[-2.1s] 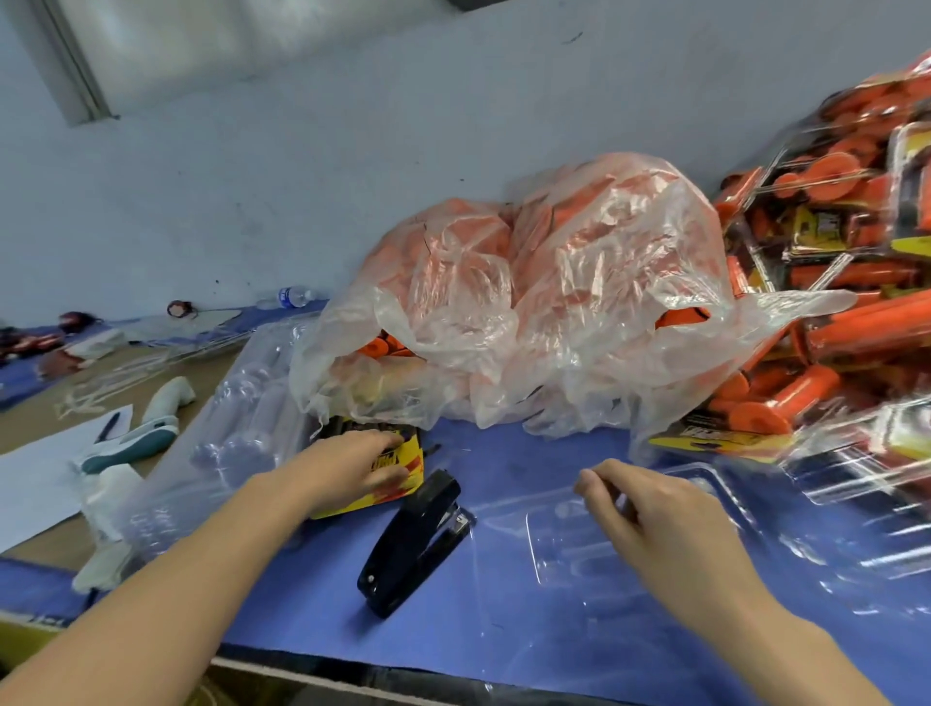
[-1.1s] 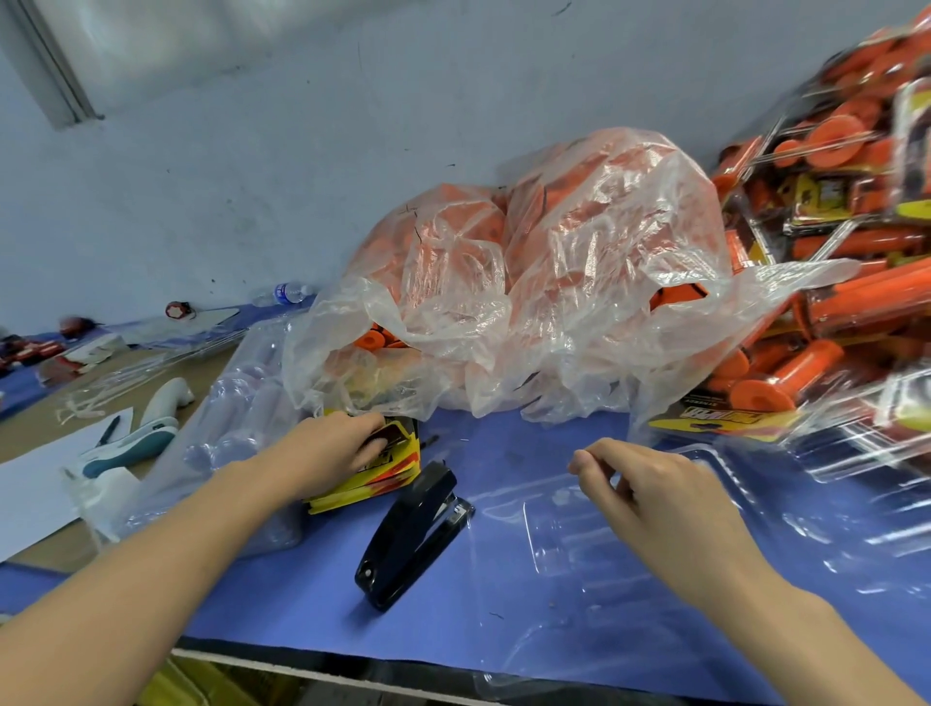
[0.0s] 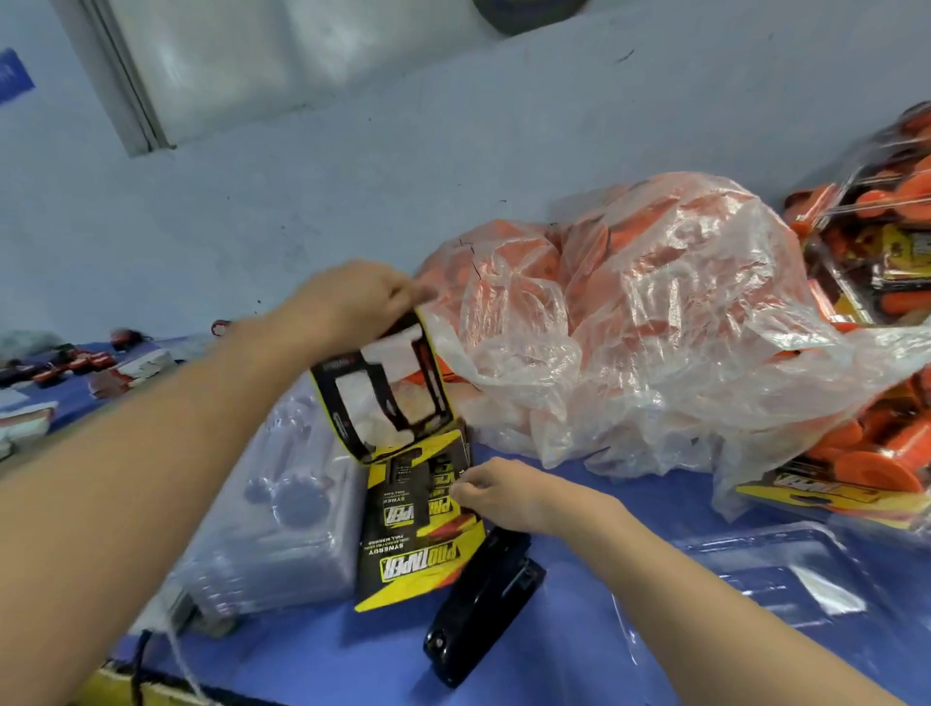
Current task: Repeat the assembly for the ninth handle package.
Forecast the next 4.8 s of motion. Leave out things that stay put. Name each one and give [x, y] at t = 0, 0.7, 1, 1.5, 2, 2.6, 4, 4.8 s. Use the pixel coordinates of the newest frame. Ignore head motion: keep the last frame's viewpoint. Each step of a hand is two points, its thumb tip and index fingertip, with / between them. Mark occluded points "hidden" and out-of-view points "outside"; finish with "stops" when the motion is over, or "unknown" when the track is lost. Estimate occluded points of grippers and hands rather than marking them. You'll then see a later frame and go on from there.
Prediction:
black and yellow backing card: [384, 386] [688, 474] [751, 586] [728, 654] [726, 631] [716, 624] [710, 614] [710, 614]
left hand: [440, 286]/[405, 323] [509, 370]/[568, 412] [607, 498]/[613, 526] [606, 548]/[601, 568] [656, 648]/[622, 610] [607, 640]/[590, 607] [673, 526]/[682, 505] [822, 348]/[885, 359]
right hand: [448, 485]/[465, 509] outside/[823, 388] [883, 491]/[861, 491] [851, 568]/[824, 549] [844, 583]/[825, 563] [864, 603]/[831, 583] [844, 512]/[805, 492] [799, 410]/[798, 424]

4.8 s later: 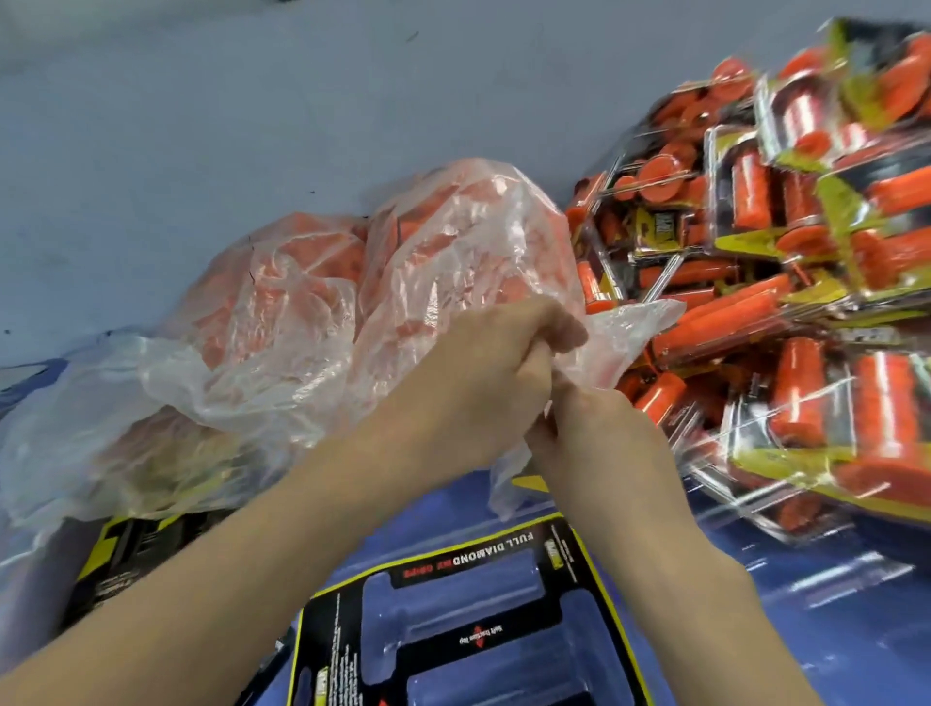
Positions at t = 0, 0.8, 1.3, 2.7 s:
left hand: [525, 334]/[584, 340] [484, 329]/[493, 350] [483, 367]/[468, 369] [371, 518]/[377, 546]
right hand: [529, 400]/[533, 414] [532, 441]/[514, 439] [579, 411]/[545, 401] [463, 540]/[455, 476]

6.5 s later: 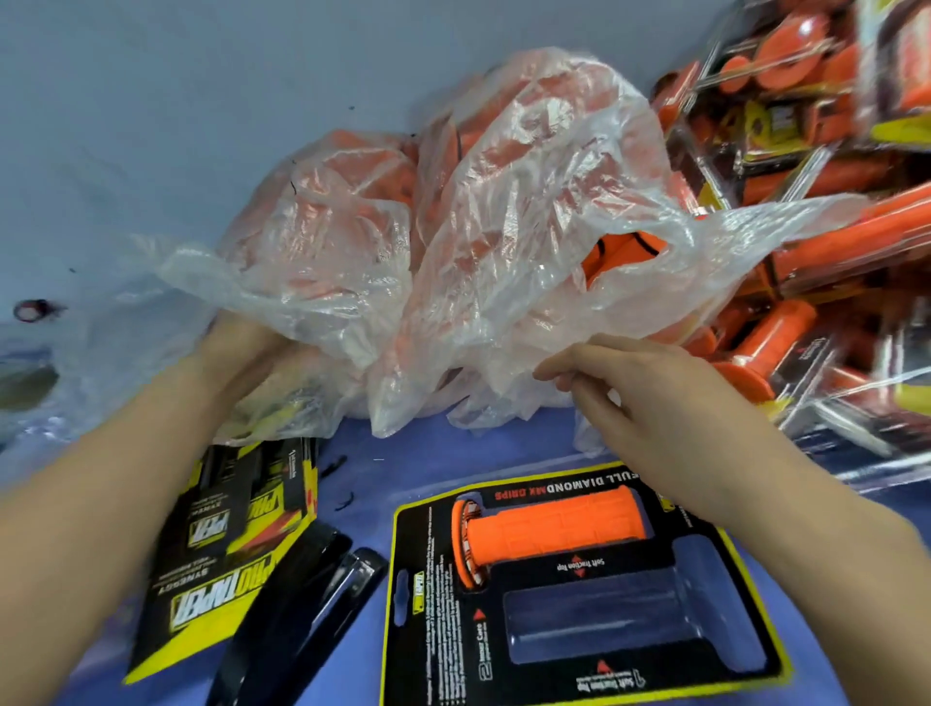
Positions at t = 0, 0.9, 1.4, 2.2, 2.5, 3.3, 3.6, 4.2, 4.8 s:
black and yellow backing card: [570, 585] [570, 585] [570, 585] [570, 585] [570, 585] [557, 571] [548, 548] [586, 573] [592, 635]
clear plastic blister shell: [582, 585] [582, 585] [582, 585] [582, 585] [582, 585] [563, 566] [556, 543] [592, 570] [595, 630]
orange handlebar grip: [550, 530] [550, 530] [550, 530] [550, 530] [550, 530] [550, 570] [548, 541] [601, 581] [550, 618]
orange handlebar grip: hidden [198, 409] [581, 537] [629, 612] [629, 612] [628, 610] [610, 585] [656, 625] [658, 599]
left hand: [314, 305]/[324, 286] [133, 402]/[144, 386] [634, 540]/[613, 559] [650, 503]/[642, 504] [406, 535]/[433, 532] [289, 607]/[328, 586] outside/[576, 664] [565, 698]/[550, 701] outside
right hand: [579, 379]/[531, 375] [476, 508]/[419, 513] [760, 450]/[699, 428] [746, 483]/[701, 478] [861, 603]/[807, 585] outside/[684, 676] outside/[702, 677] [763, 698]/outside [671, 704]/outside

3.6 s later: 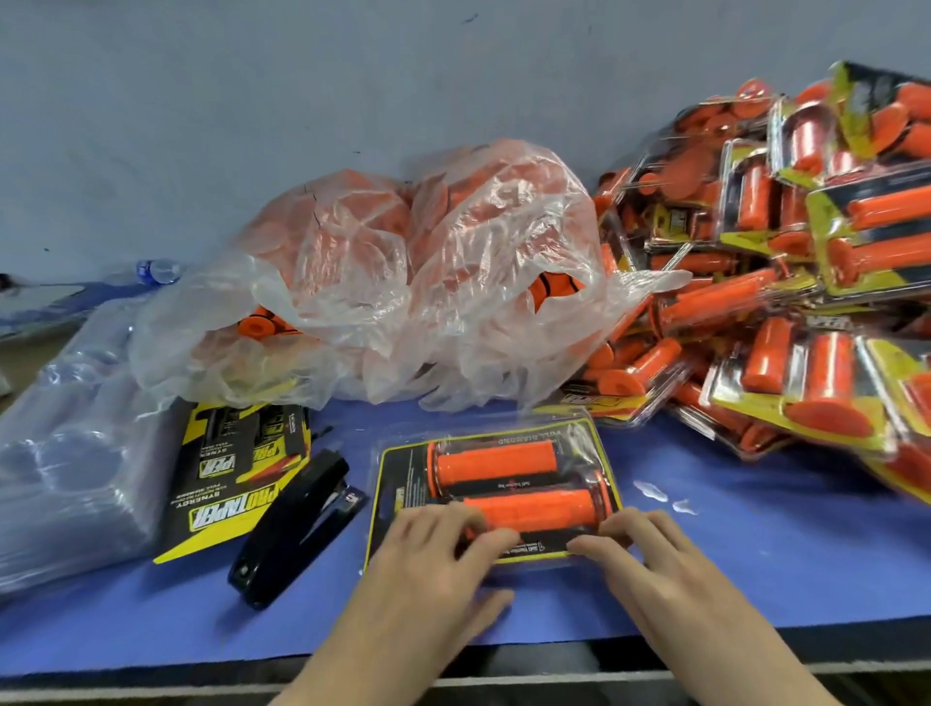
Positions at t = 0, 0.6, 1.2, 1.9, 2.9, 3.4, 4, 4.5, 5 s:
black and yellow backing card: [492, 495] [517, 507] [517, 547] [529, 538] [601, 499] [579, 522] [558, 538] [541, 521] [558, 544]
clear plastic blister shell: [498, 491] [521, 504] [520, 542] [528, 531] [601, 496] [579, 519] [557, 535] [541, 521] [558, 541]
orange handlebar grip: [495, 463] [525, 479] [493, 500] [499, 511] [563, 510] [594, 514] [582, 522] [559, 497] [576, 504]
orange handlebar grip: [532, 511] [559, 527] [561, 508] [546, 485] [546, 474] [522, 504] [514, 538] [508, 534] [539, 564]
left hand: [502, 577]/[506, 532] [498, 545]/[488, 557] [419, 558]/[441, 560] [498, 615]/[502, 628] [488, 530]/[483, 533] [482, 561]/[477, 549] [477, 601]/[453, 599] [507, 617]/[493, 631] [539, 613]/[523, 611]
right hand: [630, 586]/[582, 548] [609, 539]/[620, 561] [560, 552]/[556, 580] [569, 621]/[519, 580] [610, 518]/[614, 540] [551, 566]/[555, 590] [528, 630]/[532, 637] [532, 598]/[532, 628] [667, 618]/[596, 598]

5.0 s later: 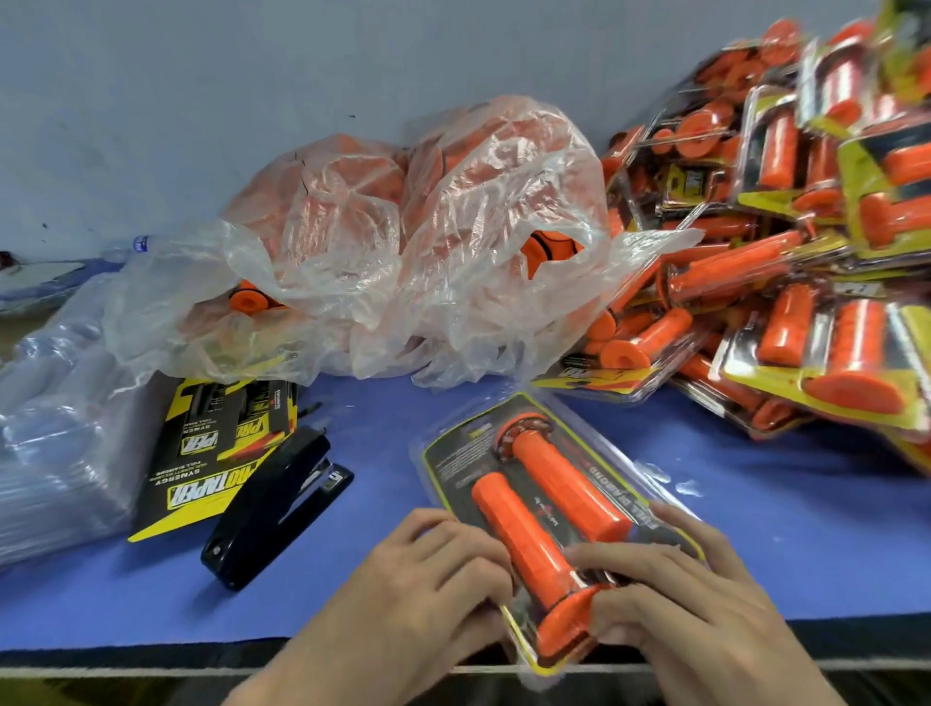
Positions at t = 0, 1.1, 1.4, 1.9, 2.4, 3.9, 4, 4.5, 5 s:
black and yellow backing card: [550, 524] [511, 460] [505, 456] [511, 456] [515, 457] [525, 460] [530, 458] [502, 518] [481, 491]
clear plastic blister shell: [550, 521] [516, 457] [510, 452] [516, 453] [518, 454] [530, 457] [533, 455] [505, 518] [481, 491]
orange handlebar grip: [564, 483] [531, 430] [525, 424] [528, 427] [528, 431] [542, 433] [546, 432] [528, 483] [488, 529]
orange handlebar grip: [527, 546] [526, 479] [518, 472] [518, 475] [528, 484] [529, 482] [532, 477] [483, 542] [424, 488]
black stapler: [275, 507] [275, 507] [292, 509] [425, 579] [473, 556] [316, 510] [309, 499] stops
left hand: [522, 599]/[506, 597] [304, 468]/[270, 446] [331, 498]/[307, 489] [426, 472]/[478, 544] [495, 475]/[521, 545] [340, 441]/[302, 506] [311, 420]/[279, 420] [425, 498]/[437, 497] [458, 397]/[482, 388]
right hand: [660, 612]/[584, 585] [553, 545]/[561, 545] [549, 532]/[537, 525] [536, 535]/[532, 525] [537, 548]/[544, 535] [552, 548]/[529, 521] [552, 534]/[530, 512] [530, 548]/[503, 500] [572, 443]/[559, 453]

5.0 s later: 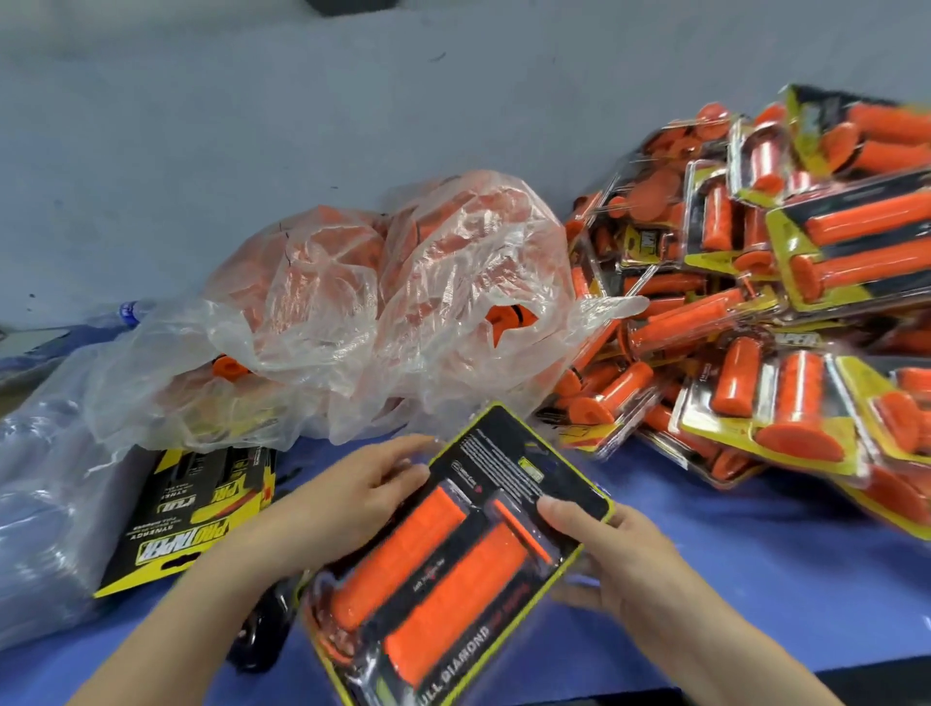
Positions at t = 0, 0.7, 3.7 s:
black and yellow backing card: [451, 560] [498, 510] [463, 527]
clear plastic blister shell: [451, 560] [498, 510] [466, 525]
orange handlebar grip: [458, 600] [473, 534] [438, 549]
orange handlebar grip: [396, 560] [451, 487] [432, 494]
black stapler: [266, 619] [266, 619] [522, 654]
left hand: [429, 464]/[452, 454] [426, 562]/[429, 567] [565, 570]/[579, 613]
right hand: [535, 509]/[525, 518] [578, 531]/[558, 543] [567, 558]/[565, 584]

